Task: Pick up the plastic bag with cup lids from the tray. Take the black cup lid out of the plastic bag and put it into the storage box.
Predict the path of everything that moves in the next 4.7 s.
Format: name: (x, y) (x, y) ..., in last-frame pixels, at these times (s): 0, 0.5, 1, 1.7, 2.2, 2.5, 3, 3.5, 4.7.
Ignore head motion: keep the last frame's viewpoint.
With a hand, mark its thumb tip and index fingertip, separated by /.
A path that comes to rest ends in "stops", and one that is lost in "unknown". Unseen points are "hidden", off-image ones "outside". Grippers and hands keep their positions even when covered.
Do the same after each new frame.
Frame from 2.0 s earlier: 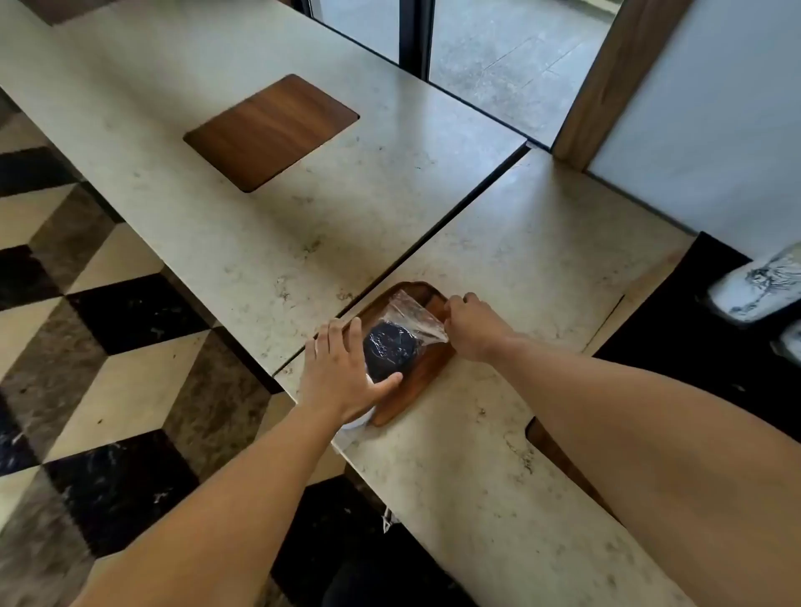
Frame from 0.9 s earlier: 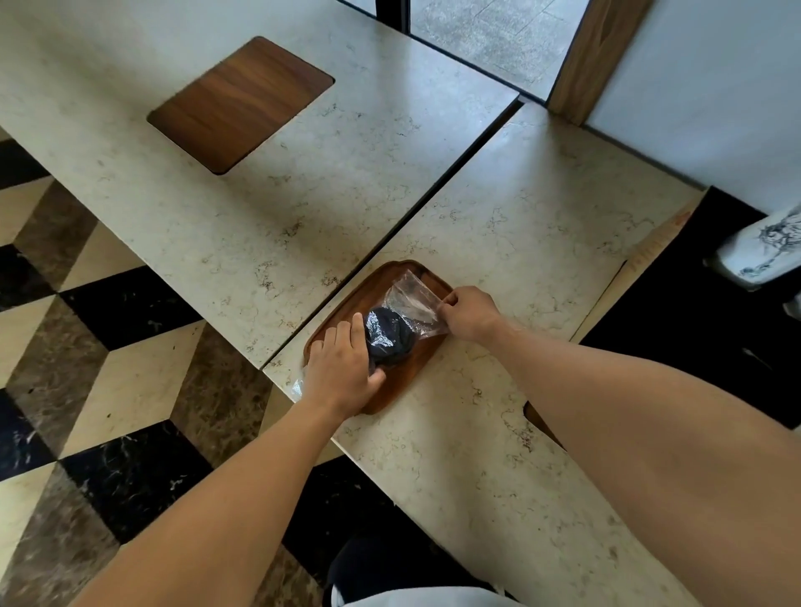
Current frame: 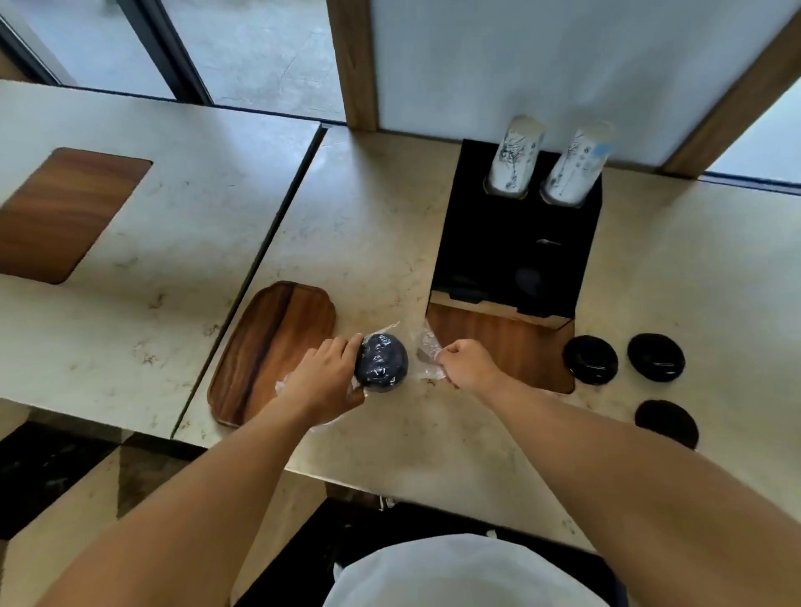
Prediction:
clear plastic bag: (373, 363) (438, 391) (445, 399) (476, 406) (470, 408) (472, 409) (480, 412) (483, 412) (469, 409)
black cup lids: (380, 360) (443, 393) (449, 402) (469, 410) (468, 412) (470, 412) (469, 411) (469, 411) (462, 406)
left hand: (367, 391)/(358, 334) (422, 415)/(431, 358) (435, 431)/(438, 367) (487, 424)/(472, 372) (478, 422)/(465, 382) (477, 420)/(465, 383) (481, 419)/(467, 382) (485, 423)/(468, 381) (476, 437)/(460, 366)
right hand: (437, 354)/(438, 362) (505, 417)/(509, 428) (505, 421)/(509, 429) (488, 402)/(497, 409) (483, 410)/(483, 418) (488, 411)/(491, 419) (537, 413)/(544, 429) (529, 385)/(524, 390) (515, 407)/(503, 406)

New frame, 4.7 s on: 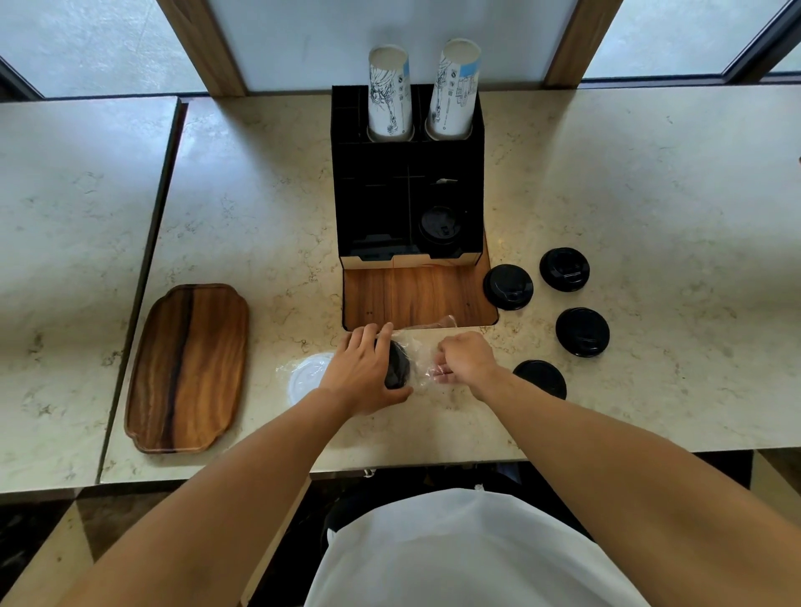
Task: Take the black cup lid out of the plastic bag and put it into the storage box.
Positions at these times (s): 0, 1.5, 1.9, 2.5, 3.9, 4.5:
clear plastic bag: (403, 365) (370, 380) (371, 377) (367, 375) (374, 367) (370, 344)
black cup lids: (394, 364) (372, 377) (375, 371) (391, 366) (402, 353) (431, 246)
left hand: (413, 390)/(385, 326) (390, 398)/(352, 352) (393, 394)/(351, 348) (386, 396)/(355, 360) (378, 379)/(355, 365) (368, 362)/(350, 344)
right hand: (446, 351)/(435, 353) (377, 384)/(387, 384) (378, 370)/(387, 359) (396, 350)/(401, 347) (411, 357)/(412, 335) (440, 257)/(443, 258)

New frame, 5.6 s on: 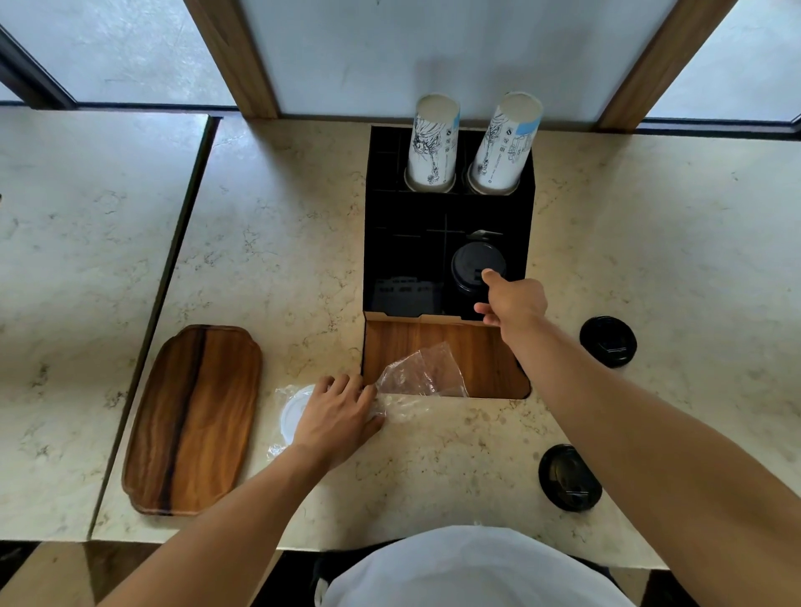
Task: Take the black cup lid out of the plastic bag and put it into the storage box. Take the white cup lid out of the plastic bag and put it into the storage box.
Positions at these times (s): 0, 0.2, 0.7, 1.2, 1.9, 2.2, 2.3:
right hand: (490, 269)/(500, 284) (489, 270)/(498, 283) (488, 274)/(497, 285) (489, 278)/(502, 285) (514, 286)/(504, 304) (462, 350)/(453, 353) (449, 369)/(436, 371)

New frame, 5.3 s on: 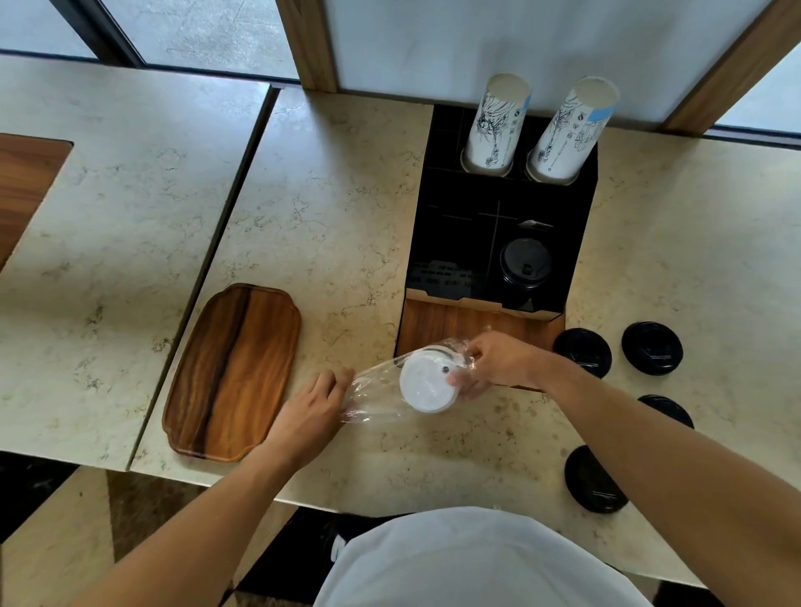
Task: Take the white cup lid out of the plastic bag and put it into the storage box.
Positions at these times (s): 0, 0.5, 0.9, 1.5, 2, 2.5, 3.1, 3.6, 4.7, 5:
clear plastic bag: (388, 388) (385, 393) (354, 392) (375, 398) (341, 390) (327, 396) (318, 364) stops
white cup lids: (429, 380) (439, 388) (440, 387) (458, 349) (451, 353) (441, 357) (458, 340) (449, 262) (441, 260) (442, 260)
left hand: (343, 418)/(344, 378) (374, 423)/(364, 368) (402, 416)/(402, 395) (366, 420)/(361, 398) (347, 398)/(329, 402) (370, 376)/(364, 374) (444, 342)/(435, 333) (429, 260)/(418, 257) (436, 273)/(427, 262) (436, 273)/(424, 264)
right hand: (448, 383)/(450, 371) (454, 384)/(456, 374) (454, 381)/(459, 375) (473, 347)/(479, 346) (463, 363)/(470, 357) (450, 375)/(461, 367) (474, 351)/(482, 349) (474, 268)/(472, 277) (458, 258)/(465, 266) (455, 258)/(456, 269)

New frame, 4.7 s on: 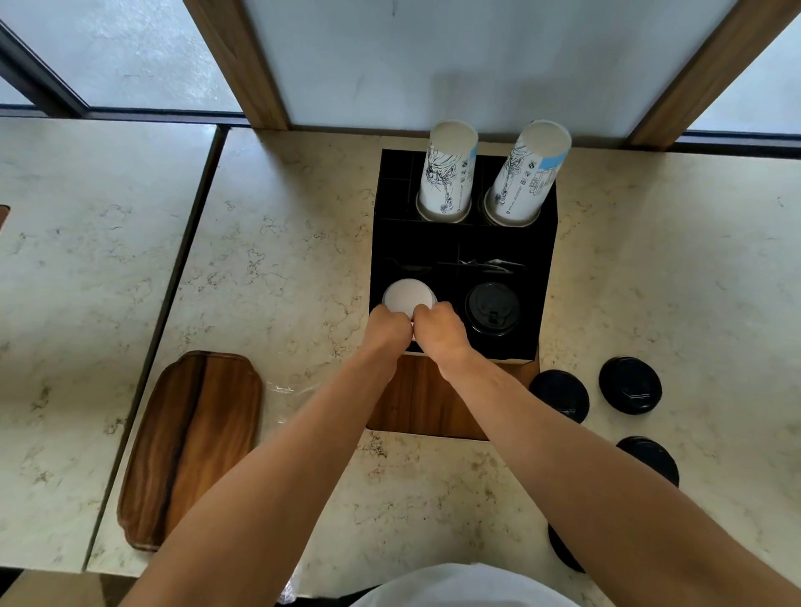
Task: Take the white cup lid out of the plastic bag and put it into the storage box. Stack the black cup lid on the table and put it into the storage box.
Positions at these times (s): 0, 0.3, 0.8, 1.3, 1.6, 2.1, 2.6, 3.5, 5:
black cup lid: (563, 549) (563, 549) (563, 549) (563, 549) (563, 549) (563, 549) (594, 549) (580, 487) hidden
black cup lid: (650, 461) (650, 461) (650, 461) (650, 461) (650, 461) (650, 461) (650, 461) (638, 467) (526, 465)
left hand: (401, 324)/(392, 310) (402, 323)/(390, 310) (399, 323)/(394, 313) (408, 339)/(398, 322) (446, 379)/(453, 379) (508, 446)/(519, 455) (525, 498)/(531, 499) (562, 482)/(559, 468) (538, 477)/(534, 465)
right hand: (421, 310)/(431, 313) (418, 310)/(422, 317) (422, 309)/(423, 319) (466, 351)/(461, 367) (515, 395)/(504, 392) (616, 504)/(600, 485) (585, 582)/(595, 496) (605, 507)/(648, 442) (563, 495)/(560, 423)

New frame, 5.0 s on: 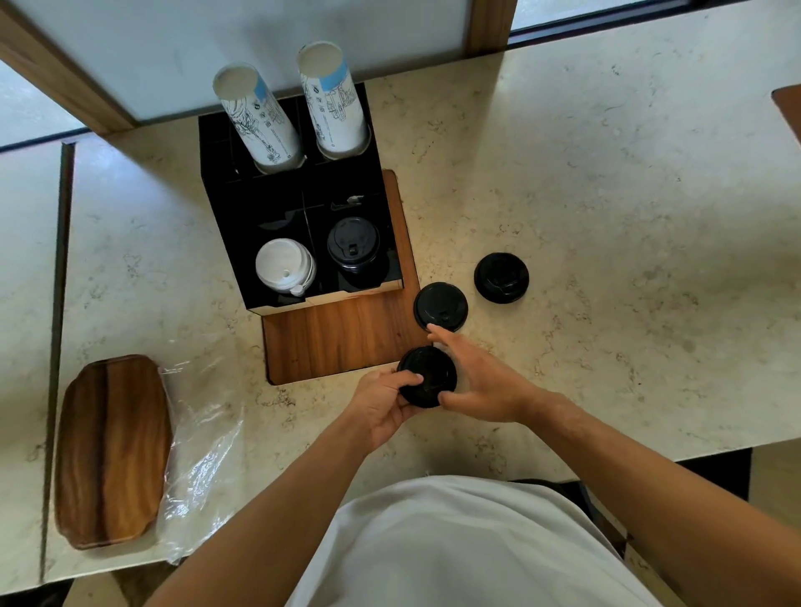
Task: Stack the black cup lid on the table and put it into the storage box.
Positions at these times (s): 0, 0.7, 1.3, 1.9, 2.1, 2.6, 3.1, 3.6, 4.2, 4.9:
black cup lid: (425, 375) (397, 360) hidden hidden hidden hidden hidden hidden hidden hidden
black cup lid: (441, 307) (436, 307) (408, 362) (404, 353) (405, 353) (402, 358) hidden hidden hidden hidden
black cup lid: (502, 278) (502, 278) (502, 278) (502, 278) (498, 278) (455, 300) (380, 390) (347, 404) (326, 359) (353, 235)
left hand: (421, 380)/(423, 372) (382, 362)/(388, 354) (386, 352)/(406, 353) (399, 351)/(395, 345) (401, 352)/(398, 346) (386, 348)/(394, 348) (351, 373)/(372, 377) (341, 415)/(341, 395) (312, 365)/(314, 350) (322, 238)/(321, 234)
right hand: (441, 387)/(432, 327) (452, 333)/(419, 288) (425, 393)/(401, 311) (481, 313)/(463, 266) (508, 306)/(487, 248) (456, 338)/(457, 263) (391, 428)/(371, 342) (354, 442)/(333, 358) (333, 340)/(340, 330) (373, 224)/(378, 219)

